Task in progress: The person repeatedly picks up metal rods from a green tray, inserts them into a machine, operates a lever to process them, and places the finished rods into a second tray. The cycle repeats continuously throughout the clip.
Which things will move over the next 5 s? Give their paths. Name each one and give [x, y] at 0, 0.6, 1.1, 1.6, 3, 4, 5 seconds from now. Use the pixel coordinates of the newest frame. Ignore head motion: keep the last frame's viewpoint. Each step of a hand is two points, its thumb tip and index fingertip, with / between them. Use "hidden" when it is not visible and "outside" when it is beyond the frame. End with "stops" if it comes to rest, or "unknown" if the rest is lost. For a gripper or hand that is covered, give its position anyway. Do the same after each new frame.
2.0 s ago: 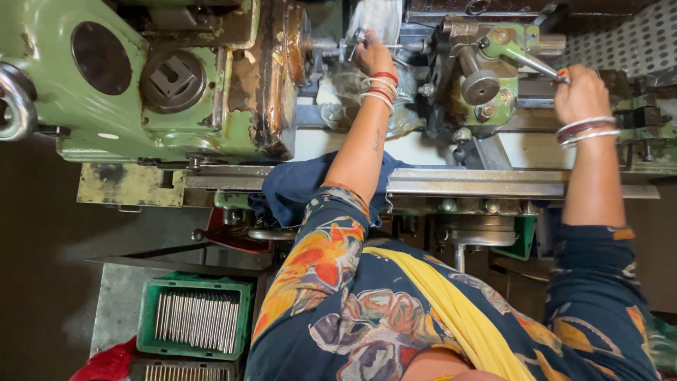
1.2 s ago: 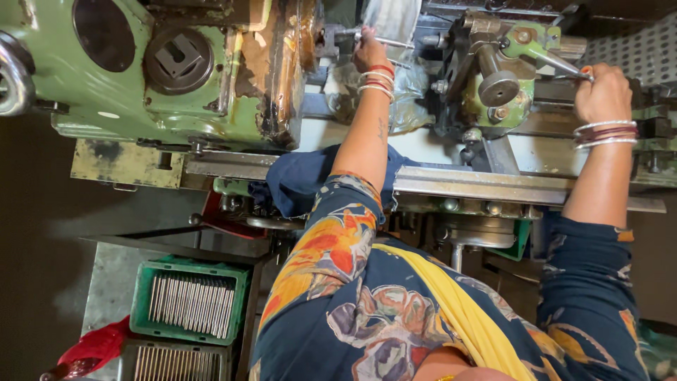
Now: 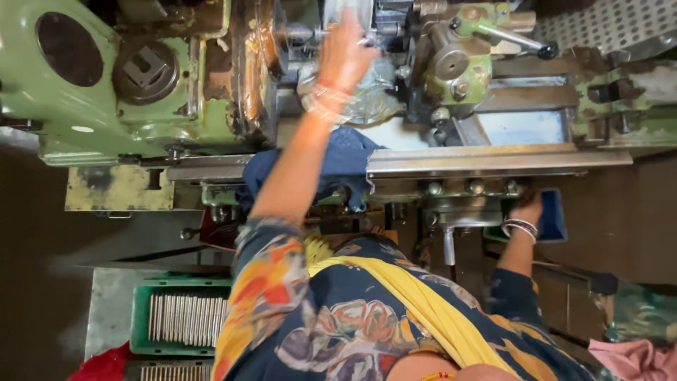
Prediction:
thin steel rod: hidden hidden hidden hidden hidden [259, 251] [266, 222]
small metal rod clamp: [289, 127] [275, 214] [310, 220] [284, 209] hidden [260, 245] [288, 206]
left hand: [371, 48]/[352, 30] [279, 217]/[269, 211] [308, 218]/[296, 204] [290, 210]/[282, 205] [225, 333]/[218, 329] [263, 249]/[254, 242] [297, 199]/[286, 205]
right hand: [525, 185]/[527, 177] [338, 203]/[337, 211] [312, 210]/[315, 218] [303, 192]/[302, 190] [370, 177]/[375, 182] [311, 213]/[321, 215] [305, 202]/[306, 221]

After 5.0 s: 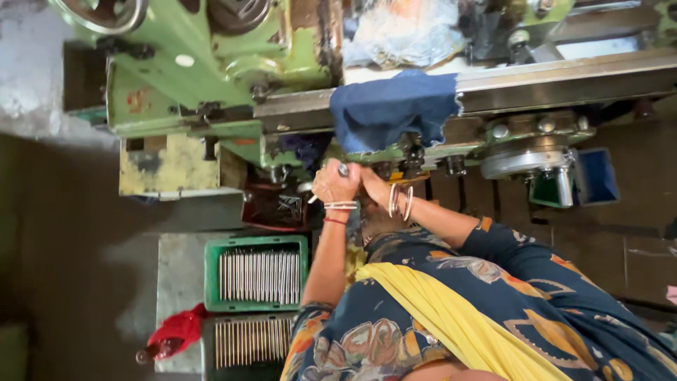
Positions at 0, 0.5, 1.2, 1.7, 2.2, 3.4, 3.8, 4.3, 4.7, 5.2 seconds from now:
thin steel rod: [323, 188] [339, 190] [372, 116] [432, 0] outside outside outside outside [415, 8] outside
small metal rod clamp: [344, 170] [349, 188] [372, 122] outside outside outside outside outside outside outside
left hand: [353, 162]/[342, 169] [365, 175]/[348, 187] [401, 84]/[383, 97] outside outside outside outside outside outside outside
right hand: [358, 168]/[360, 187] [389, 185]/[391, 195] [526, 84]/[525, 86] outside outside outside outside outside outside outside

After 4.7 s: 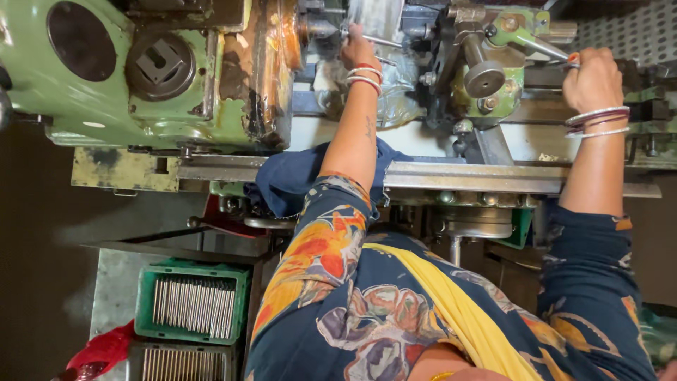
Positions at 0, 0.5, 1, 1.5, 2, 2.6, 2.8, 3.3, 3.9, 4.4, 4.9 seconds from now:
steel lever with black knob: [545, 48] [533, 60] [554, 52] [554, 52] hidden hidden hidden hidden hidden hidden hidden
thin steel rod: [379, 41] [379, 48] [331, 119] [289, 180] [253, 233] [247, 266] [230, 273] hidden hidden hidden hidden
thin steel rod: [381, 59] [375, 30] [370, 28] hidden hidden hidden hidden hidden hidden hidden hidden
small metal rod clamp: hidden hidden hidden [313, 77] [287, 222] [291, 228] [278, 237] [266, 235] hidden hidden hidden
left hand: [346, 12]/[360, 14] [337, 1]/[354, 1] [395, 32]/[384, 31] [319, 96]/[302, 79] [295, 221]/[281, 214] [305, 224]/[288, 212] [295, 229]/[280, 216] [289, 233]/[277, 230] [208, 324]/[208, 323] [230, 341]/[228, 334] [245, 239]/[244, 237]
right hand: [578, 69]/[576, 62] [554, 86]/[560, 76] unknown

